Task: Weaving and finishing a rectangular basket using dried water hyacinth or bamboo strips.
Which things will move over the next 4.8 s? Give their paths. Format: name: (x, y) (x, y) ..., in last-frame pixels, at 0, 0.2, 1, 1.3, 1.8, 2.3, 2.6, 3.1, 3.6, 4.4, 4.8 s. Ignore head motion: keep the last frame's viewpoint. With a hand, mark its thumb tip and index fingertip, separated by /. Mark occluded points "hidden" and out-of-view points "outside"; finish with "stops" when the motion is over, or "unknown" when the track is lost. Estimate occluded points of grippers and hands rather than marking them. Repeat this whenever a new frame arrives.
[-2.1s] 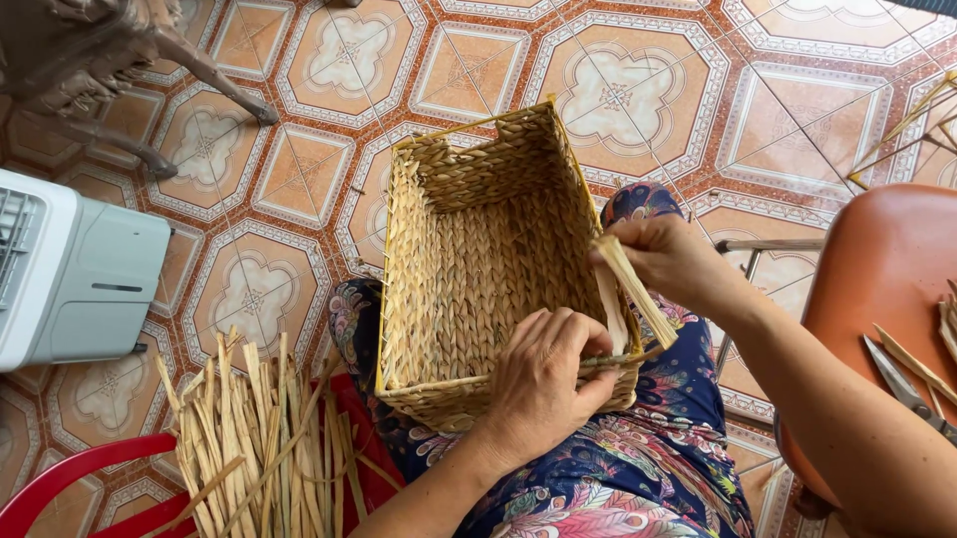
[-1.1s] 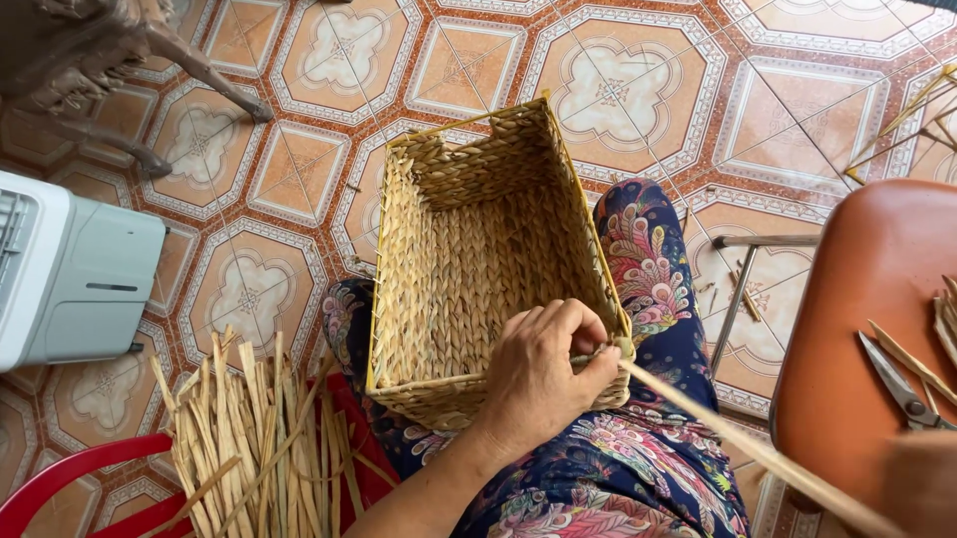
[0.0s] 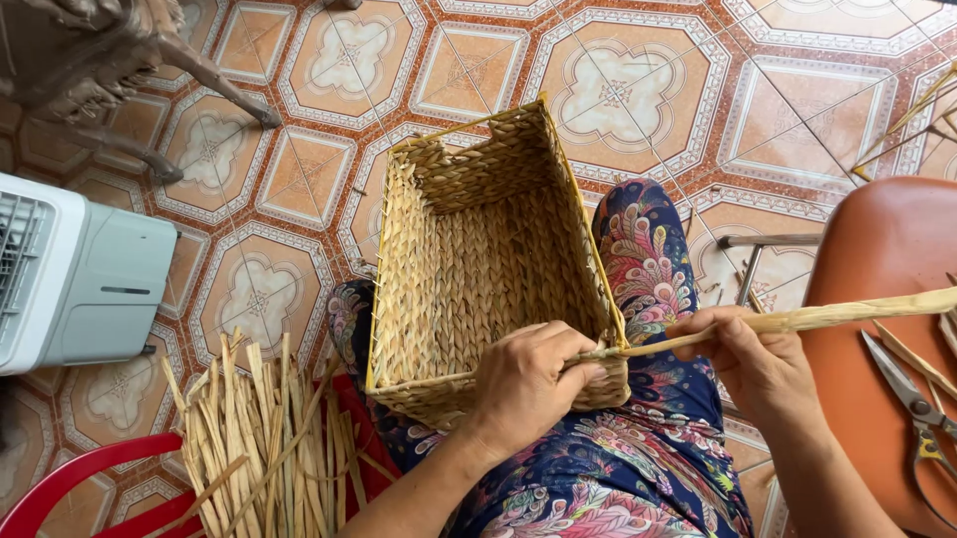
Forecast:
rectangular woven basket: (487, 265) (492, 266) (469, 265) (439, 284) (379, 330) (466, 309) (465, 295) (448, 279) (446, 282) (457, 271) (450, 273)
dried water hyacinth strip: (770, 323) (764, 323) (695, 263) (542, 190) (388, 201) (466, 263) (461, 282) (393, 215) (362, 234) (345, 259) (342, 273)
left hand: (604, 373)/(591, 359) (611, 379)/(594, 359) (591, 363)/(579, 354) (472, 325)/(490, 348) (352, 338)/(386, 369) (333, 302)/(358, 320) (312, 307)/(341, 314) (352, 334)/(347, 318) (357, 329)/(352, 324) (369, 337)/(340, 318) (352, 349)/(339, 322)
right hand: (733, 318)/(697, 323) (730, 316)/(693, 323) (670, 268)/(642, 271) (538, 216)/(523, 214) (404, 213)/(390, 210) (473, 249)/(476, 249) (475, 273)/(475, 269) (404, 187)/(422, 104) (365, 211)/(366, 205) (348, 235)/(359, 260) (355, 253)/(368, 275)

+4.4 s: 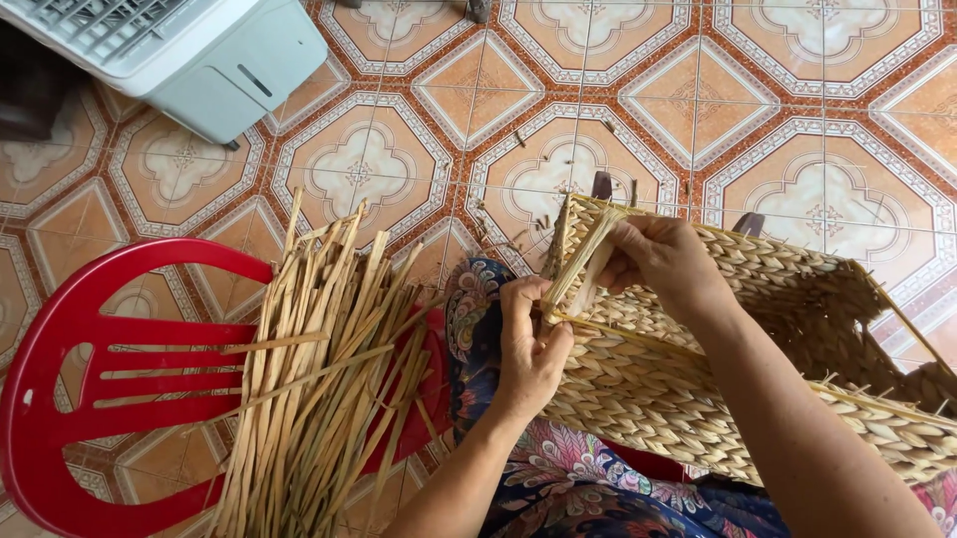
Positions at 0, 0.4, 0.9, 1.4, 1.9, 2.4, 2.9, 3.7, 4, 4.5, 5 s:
dried water hyacinth strip: (595, 242) (581, 252) (591, 261) (549, 375) (546, 421) (642, 221) (633, 217) (580, 241) (579, 249) (593, 267) (580, 421)
left hand: (562, 326)/(555, 293) (548, 330)/(560, 300) (559, 301)/(560, 290) (561, 298)/(560, 285) (556, 305)/(561, 295) (571, 292)/(562, 293) (587, 317)/(568, 300) (577, 315)/(559, 284) (571, 318)/(565, 285) (580, 296)/(574, 293) (577, 295)/(563, 293)
right hand: (615, 222)/(596, 247) (600, 240)/(586, 264) (611, 273)/(611, 268) (559, 442)/(546, 434) (555, 385)/(538, 362) (615, 244)/(606, 228) (660, 189)/(650, 178) (595, 228)/(584, 246) (587, 245)/(579, 265) (584, 332)/(591, 305) (610, 395)/(574, 357)

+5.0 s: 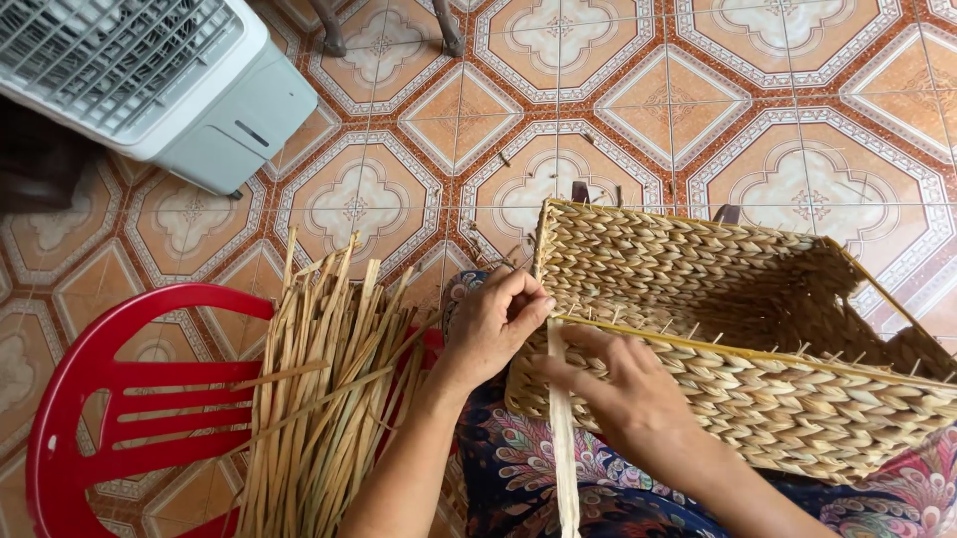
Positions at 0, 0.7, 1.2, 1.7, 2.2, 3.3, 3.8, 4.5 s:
dried water hyacinth strip: (562, 426) (591, 188) (597, 238) (574, 249) (558, 282) (585, 412) (598, 422) (585, 241)
left hand: (547, 302)/(536, 302) (559, 307)/(561, 306) (573, 323)/(564, 307) (562, 320)/(547, 297) (563, 321)/(547, 305) (561, 297)/(548, 302) (557, 323)/(570, 310) (570, 316)/(560, 312)
right hand: (587, 397)/(546, 363) (583, 230)/(599, 177) (618, 208)/(607, 206) (584, 225)/(574, 228) (569, 262)/(566, 272) (614, 372)/(581, 347) (596, 410)/(584, 381) (591, 215)/(577, 197)

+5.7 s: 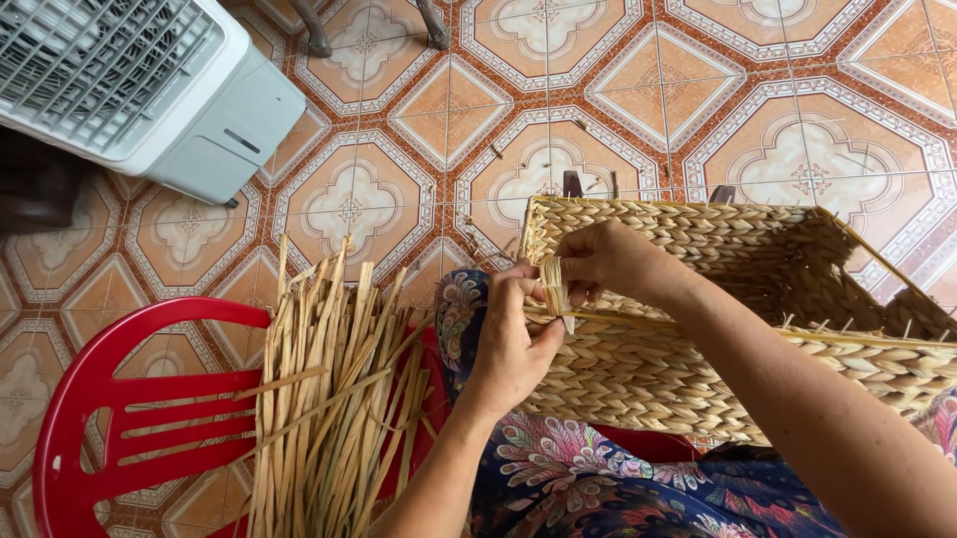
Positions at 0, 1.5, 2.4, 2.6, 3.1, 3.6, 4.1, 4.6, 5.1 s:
rectangular woven basket: (709, 320) (707, 322) (722, 319) (724, 310) (728, 314) (720, 299) stops
dried water hyacinth strip: (555, 284) (575, 382) (532, 252) (544, 238) (564, 238) (569, 262) (576, 281) (577, 285) (575, 290)
left hand: (561, 322)/(542, 295) (551, 314)/(555, 305) (564, 305)/(556, 311) (566, 302)/(553, 310) (569, 283)/(561, 287) (563, 314)/(550, 297) (575, 320)/(555, 295) stops
right hand: (558, 268)/(558, 275) (586, 373)/(568, 353) (747, 377)/(766, 340) (744, 378)/(761, 344) (693, 284)/(690, 235) (581, 227)/(575, 225) (589, 268)/(578, 267) (584, 274)/(575, 272) (579, 279)/(571, 278)

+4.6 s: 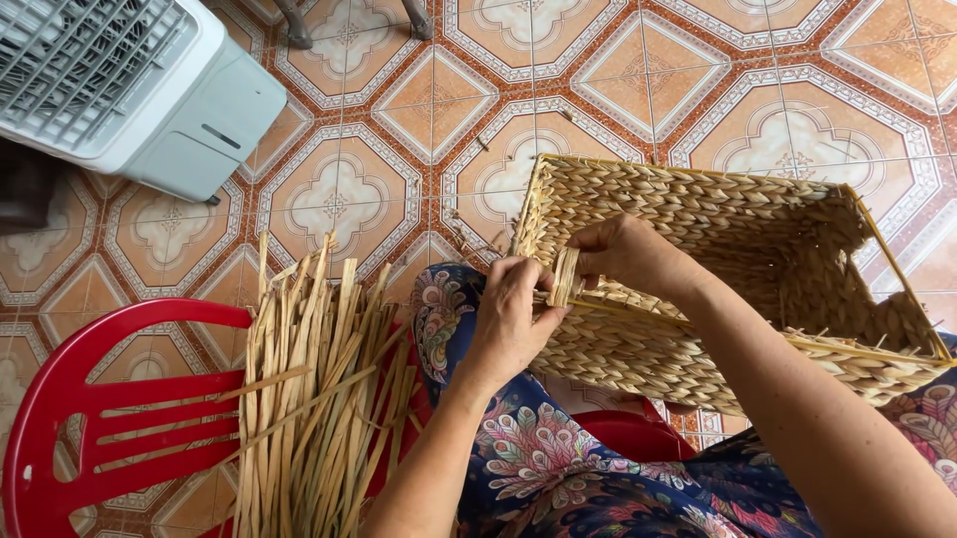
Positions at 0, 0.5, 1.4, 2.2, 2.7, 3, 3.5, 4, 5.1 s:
dried water hyacinth strip: (565, 275) (564, 280) (571, 281) (578, 322) (596, 360) (591, 279) (578, 256) (579, 275) (580, 287)
left hand: (565, 309)/(542, 288) (561, 309)/(544, 285) (553, 290)/(546, 286) (559, 286)/(548, 286) (549, 299)/(562, 293) (541, 299)/(561, 290) (564, 285)/(555, 283) (580, 312)/(560, 296) (565, 281)/(559, 290)
right hand: (573, 264)/(564, 262) (568, 269)/(560, 268) (588, 323)/(587, 298) (591, 345)/(570, 317) (603, 373)/(589, 354) (603, 272)/(581, 266) (590, 242)/(578, 221) (596, 254)/(589, 243) (598, 333)/(595, 299)

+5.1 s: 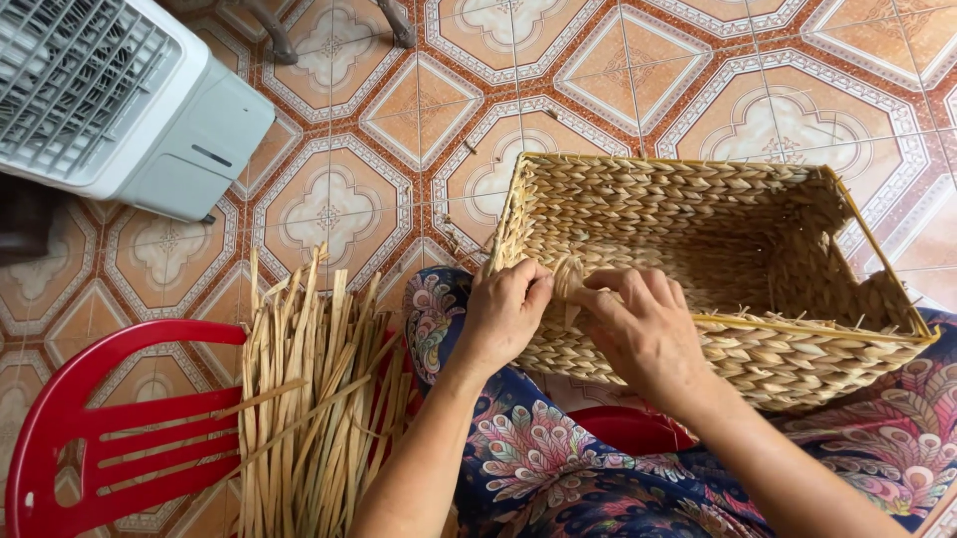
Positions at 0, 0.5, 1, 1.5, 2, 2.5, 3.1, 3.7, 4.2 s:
dried water hyacinth strip: (567, 284) (581, 323) (593, 329) (560, 321) (575, 264) (565, 278) (563, 281) (565, 301) (567, 305)
left hand: (551, 279)/(546, 288) (557, 282)/(546, 289) (554, 302)/(548, 283) (562, 302)/(564, 296) (558, 294)/(555, 293) (564, 310)/(548, 296) (564, 308)/(543, 282) (561, 298)/(549, 292) (567, 285)/(554, 284)
right hand: (586, 329)/(581, 295) (596, 351)/(588, 343) (604, 332)/(578, 325) (570, 319)/(549, 307) (595, 255)/(559, 238) (579, 270)/(568, 252) (570, 271)/(563, 267) (593, 300)/(580, 292) (572, 328)/(578, 315)

